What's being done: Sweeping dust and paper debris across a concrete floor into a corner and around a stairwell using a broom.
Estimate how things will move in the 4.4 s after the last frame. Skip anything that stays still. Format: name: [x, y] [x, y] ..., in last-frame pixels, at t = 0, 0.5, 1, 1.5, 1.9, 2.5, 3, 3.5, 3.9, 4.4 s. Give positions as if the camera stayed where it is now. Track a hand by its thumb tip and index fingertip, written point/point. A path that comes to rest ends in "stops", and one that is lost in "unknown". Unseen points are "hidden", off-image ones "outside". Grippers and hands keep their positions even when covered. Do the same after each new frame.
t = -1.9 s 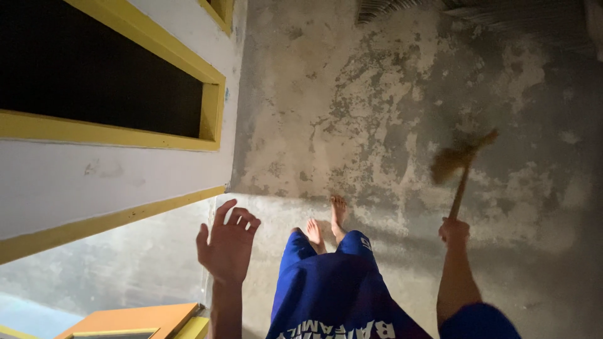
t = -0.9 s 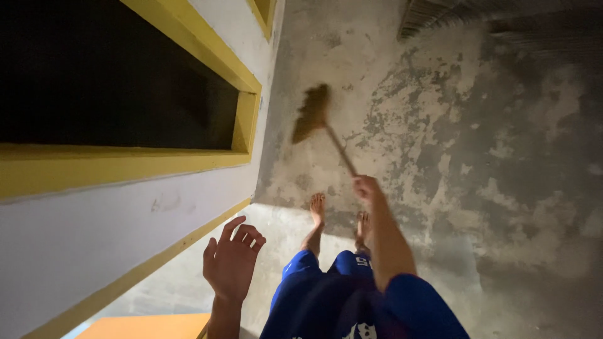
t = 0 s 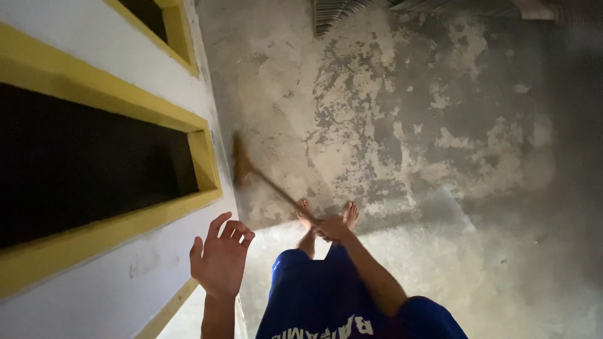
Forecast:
straw broom with wooden handle: [267, 181] [385, 136] [299, 176] [399, 166] [427, 145] [279, 172] [387, 117] [280, 105] [258, 87] [414, 88]
left hand: [197, 238]/[228, 215] [183, 251]/[214, 226] [214, 227]/[246, 206] [249, 218]/[278, 200] [291, 211]/[316, 195] [256, 173]/[284, 160] [188, 128]/[222, 117] [182, 104]/[212, 90] [180, 86]/[210, 74] [201, 28]/[232, 23]
right hand: [316, 228]/[315, 230] [370, 181]/[372, 187] [338, 233]/[343, 238] [413, 207]/[412, 211] [398, 206]/[408, 201] [307, 192]/[311, 194] [383, 162]/[384, 161] [324, 143]/[326, 151] [291, 119]/[290, 119] [399, 136]/[401, 129]

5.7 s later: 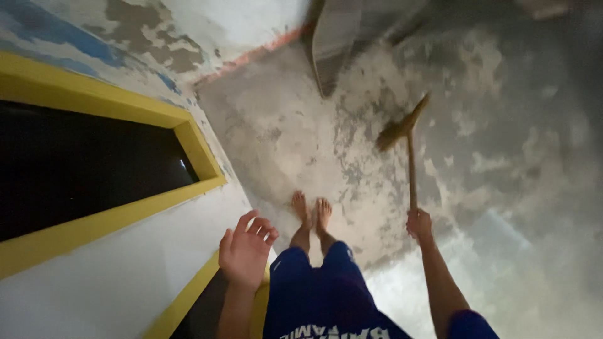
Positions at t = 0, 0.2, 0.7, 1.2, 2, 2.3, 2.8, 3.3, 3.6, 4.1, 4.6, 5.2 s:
straw broom with wooden handle: [411, 153] [382, 170] [368, 205] [367, 162] [241, 134] [227, 122] [229, 125] [235, 124] [234, 139] [230, 129] [238, 131] [272, 121]
left hand: [228, 230]/[255, 213] [242, 229]/[271, 213] [251, 241]/[283, 223] [200, 224]/[229, 206] [169, 192]/[189, 172] [169, 187]/[191, 169] [169, 187]/[190, 169] [171, 187]/[192, 169] [166, 192]/[187, 172] [166, 189]/[188, 171] [171, 187]/[194, 170] [173, 192]/[195, 174]
right hand: [407, 216]/[405, 218] [393, 240]/[390, 241] [394, 264]/[390, 259] [374, 238]/[370, 233] [265, 190]/[266, 190] [234, 176]/[233, 177] [245, 179]/[251, 176] [251, 186]/[251, 181] [259, 193]/[256, 187] [256, 179]/[258, 187] [275, 195]/[279, 195] [295, 181]/[296, 175]

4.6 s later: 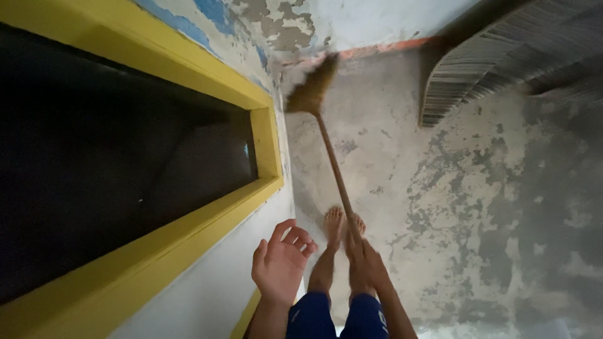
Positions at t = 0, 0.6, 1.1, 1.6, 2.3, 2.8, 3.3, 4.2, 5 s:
straw broom with wooden handle: [331, 151] [376, 153] [349, 139] [391, 119] [309, 135] [300, 139] [318, 151] [348, 211] [342, 234]
left hand: [263, 240]/[295, 221] [263, 245]/[294, 226] [259, 248]/[294, 229] [261, 241]/[295, 222] [265, 247]/[297, 229] [252, 244]/[283, 226] [262, 264]/[293, 245] outside outside
right hand: [352, 245]/[354, 243] [381, 238]/[382, 227] [354, 203]/[355, 193] [382, 170]/[376, 181] [318, 186]/[320, 178] [326, 211]/[327, 204] [349, 221]/[352, 210] [385, 267]/[383, 257] [371, 290]/[362, 284]

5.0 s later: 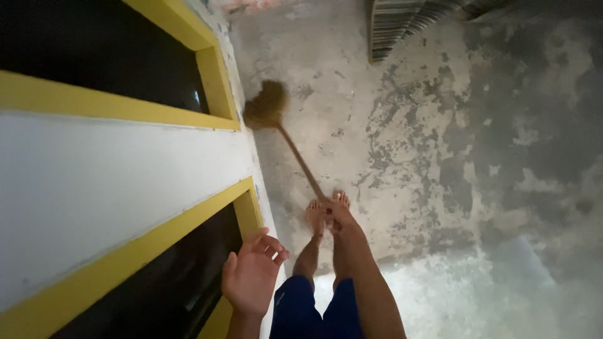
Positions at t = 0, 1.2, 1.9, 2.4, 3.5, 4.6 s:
straw broom with wooden handle: [294, 151] [330, 178] [350, 182] [399, 204] [375, 129] [563, 126]
left hand: [230, 254]/[265, 231] [224, 247]/[261, 224] [250, 235]/[288, 213] [301, 221]/[341, 200] [571, 21]/outside outside
right hand: [328, 201]/[320, 199] [364, 250]/[358, 243] [376, 282]/[368, 278] [430, 274]/[424, 263] [423, 164]/[420, 163] [529, 192]/[508, 193]

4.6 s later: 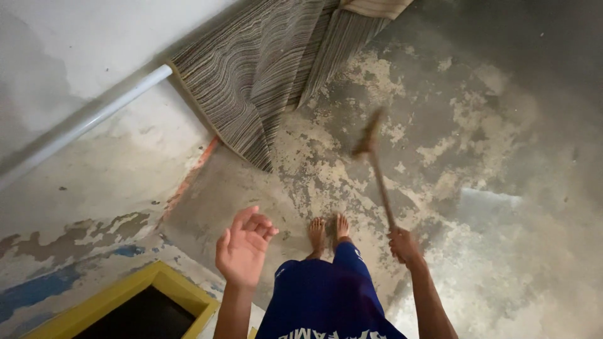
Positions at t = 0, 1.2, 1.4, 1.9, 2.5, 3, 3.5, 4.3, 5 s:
straw broom with wooden handle: [378, 174] [421, 136] [370, 150] [390, 159] [470, 148] [448, 213] [505, 132] [462, 146] [478, 44]
left hand: [226, 230]/[253, 207] [316, 132]/[342, 122] [350, 119]/[377, 114] [356, 107]/[381, 103] [405, 62]/[428, 69] outside/[512, 11] outside/[503, 9] outside outside
right hand: [395, 230]/[389, 236] [407, 193]/[406, 195] [388, 205]/[381, 205] [418, 190]/[413, 194] [450, 215]/[458, 212] [422, 227]/[417, 230] [471, 174]/[465, 175] [448, 167]/[445, 164] [469, 111]/[470, 122]

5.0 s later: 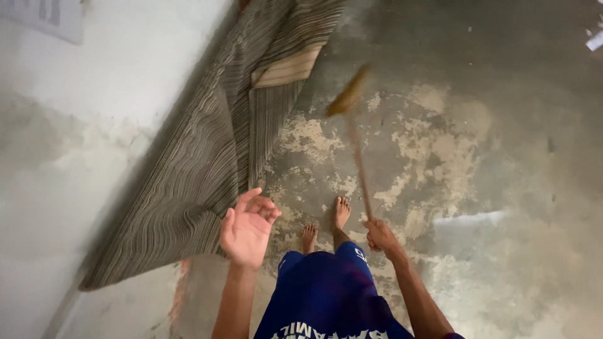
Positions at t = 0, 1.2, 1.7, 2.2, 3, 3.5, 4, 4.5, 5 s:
straw broom with wooden handle: [356, 146] [415, 114] [347, 167] [409, 158] [323, 192] [447, 149] [451, 240] [411, 174] [485, 127]
left hand: [229, 211]/[257, 192] [209, 224]/[236, 202] [246, 196]/[275, 179] [234, 197]/[264, 179] [255, 169]/[288, 157] [248, 163]/[279, 153] [310, 83]/[342, 88] [320, 49]/[352, 61] [356, 18]/[398, 31]
right hand: [365, 222]/[369, 233] [407, 166]/[410, 171] [371, 231]/[367, 228] [428, 198]/[427, 203] [366, 231]/[374, 238] [431, 195]/[430, 200] [413, 278]/[410, 284] [398, 194]/[395, 196] [438, 178]/[433, 181]

